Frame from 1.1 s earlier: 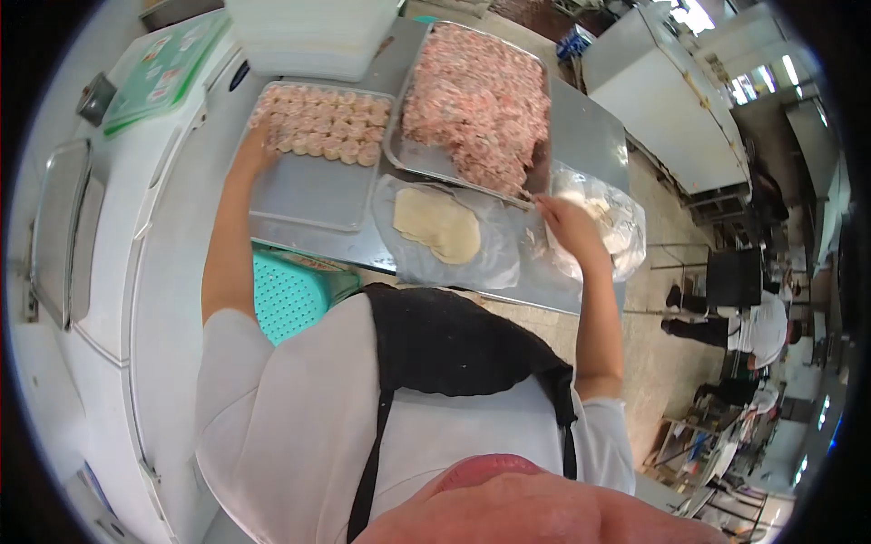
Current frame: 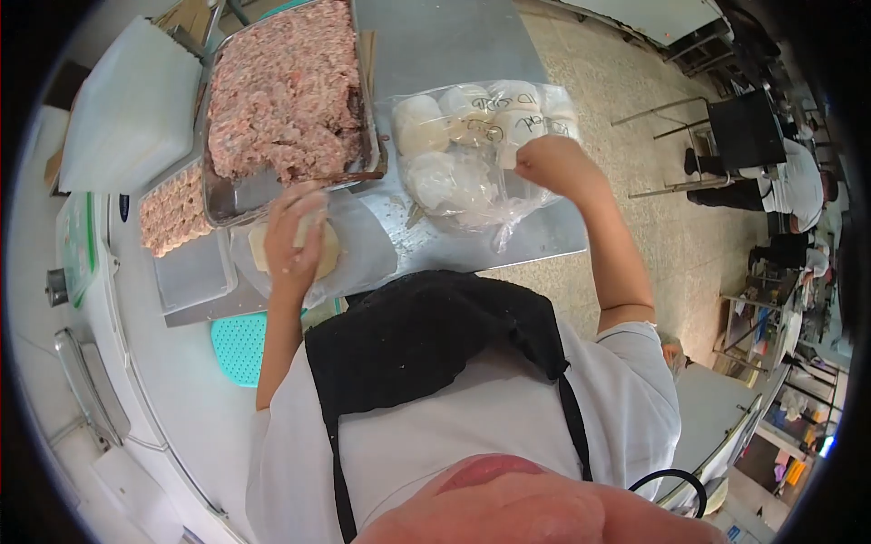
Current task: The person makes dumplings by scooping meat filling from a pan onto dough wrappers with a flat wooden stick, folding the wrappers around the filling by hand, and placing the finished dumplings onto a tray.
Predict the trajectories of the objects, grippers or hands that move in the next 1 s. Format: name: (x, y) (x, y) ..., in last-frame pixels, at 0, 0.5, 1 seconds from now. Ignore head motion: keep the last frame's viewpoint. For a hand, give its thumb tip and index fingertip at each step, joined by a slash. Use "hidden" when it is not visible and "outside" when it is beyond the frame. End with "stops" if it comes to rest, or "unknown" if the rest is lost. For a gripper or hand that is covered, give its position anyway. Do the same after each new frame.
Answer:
clear plastic bag of dough wrappers: (480, 147) (496, 142) (507, 126)
left hand: (320, 213)/(319, 195) (452, 212)/(462, 175) (477, 205)/(508, 170)
right hand: (516, 157)/(525, 156) (457, 196)/(462, 186) (475, 198)/(472, 192)

